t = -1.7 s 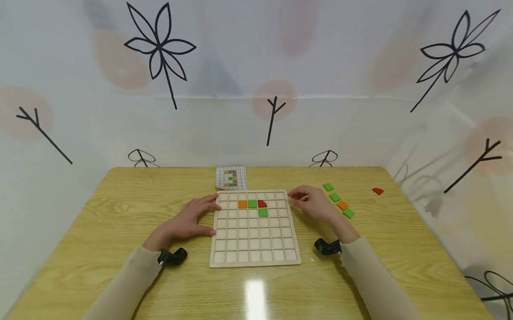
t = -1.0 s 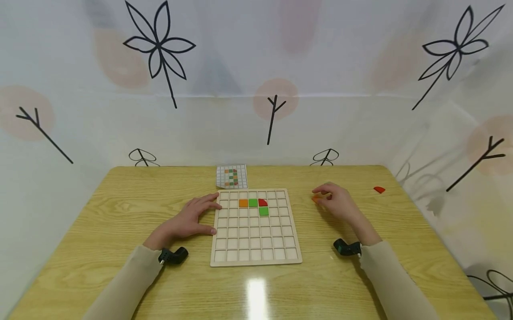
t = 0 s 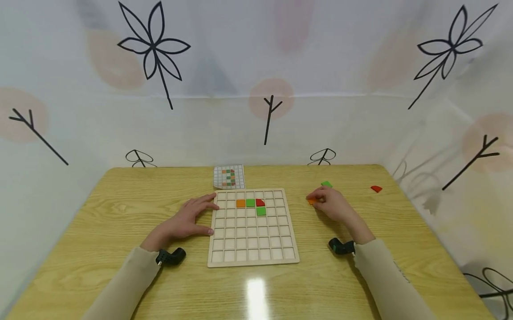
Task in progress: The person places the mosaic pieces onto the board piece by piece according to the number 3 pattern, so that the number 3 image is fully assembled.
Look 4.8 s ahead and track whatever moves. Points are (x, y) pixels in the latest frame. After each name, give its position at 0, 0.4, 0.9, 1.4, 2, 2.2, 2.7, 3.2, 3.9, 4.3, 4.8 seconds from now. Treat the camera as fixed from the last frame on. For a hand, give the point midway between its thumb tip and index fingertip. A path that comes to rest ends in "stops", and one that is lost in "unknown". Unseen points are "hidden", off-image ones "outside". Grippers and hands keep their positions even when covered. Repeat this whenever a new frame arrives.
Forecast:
orange square tile: (312, 201) (312, 201) (312, 200) (311, 201) (301, 203) (295, 205) (281, 213) (271, 216) (265, 219) stops
right hand: (318, 201) (317, 202) (316, 201) (316, 201) (306, 204) (301, 207) (286, 216) (276, 217) (270, 222) stops

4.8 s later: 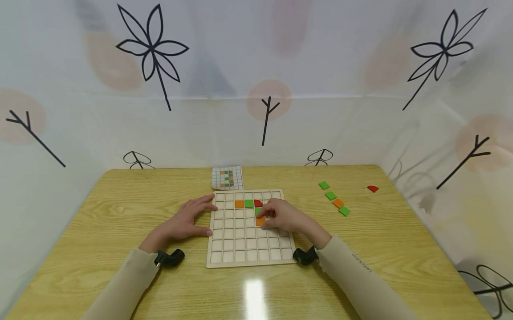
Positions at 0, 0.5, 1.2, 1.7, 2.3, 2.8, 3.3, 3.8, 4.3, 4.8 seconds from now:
right hand: (266, 224) (266, 224) (277, 213) (305, 207) (341, 209) (351, 213) stops

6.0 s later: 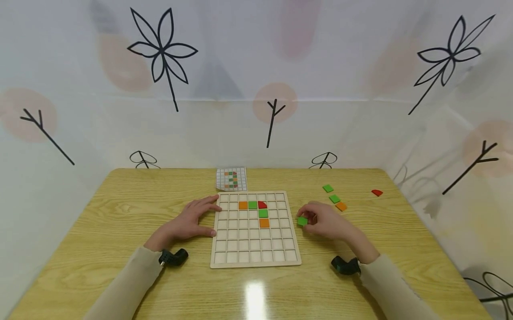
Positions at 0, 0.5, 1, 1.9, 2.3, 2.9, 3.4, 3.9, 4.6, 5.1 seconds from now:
green square tile: (302, 220) (284, 220) (269, 221) (256, 222) stops
right hand: (309, 224) (291, 223) (275, 223) (262, 225) (261, 225) (260, 225) (260, 225) (261, 225) (275, 215) (300, 206)

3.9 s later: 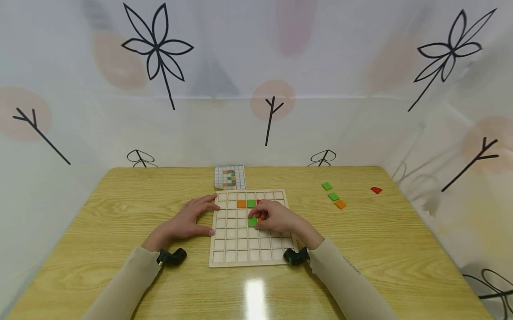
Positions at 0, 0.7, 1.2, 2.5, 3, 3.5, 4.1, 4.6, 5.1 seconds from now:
green square tile: (333, 196) (333, 196) (333, 196) (334, 197) (333, 196) (334, 197) (331, 195) (313, 199) (290, 213)
right hand: (259, 224) (273, 214) (299, 205) (337, 197) (338, 196) (340, 196) (337, 195) (318, 200) (296, 215)

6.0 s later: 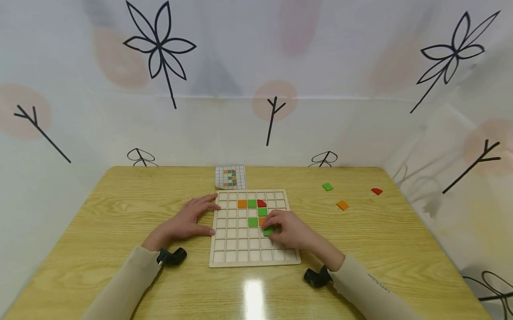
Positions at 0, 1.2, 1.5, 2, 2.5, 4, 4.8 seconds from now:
right hand: (273, 235) (275, 234) (274, 234) (273, 235) (272, 235) (339, 199) (377, 195)

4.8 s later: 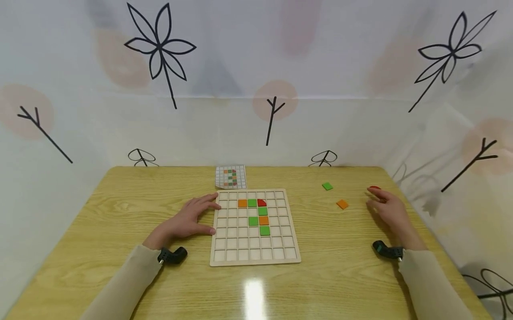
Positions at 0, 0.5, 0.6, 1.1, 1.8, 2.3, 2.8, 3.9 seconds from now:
red quarter-circle tile: (374, 188) (375, 189) (370, 189) (365, 191) (362, 195) (364, 196) (365, 195) (306, 209)
right hand: (376, 194) (382, 191) (381, 192) (374, 193) (368, 199) (368, 197) (369, 197) (312, 213)

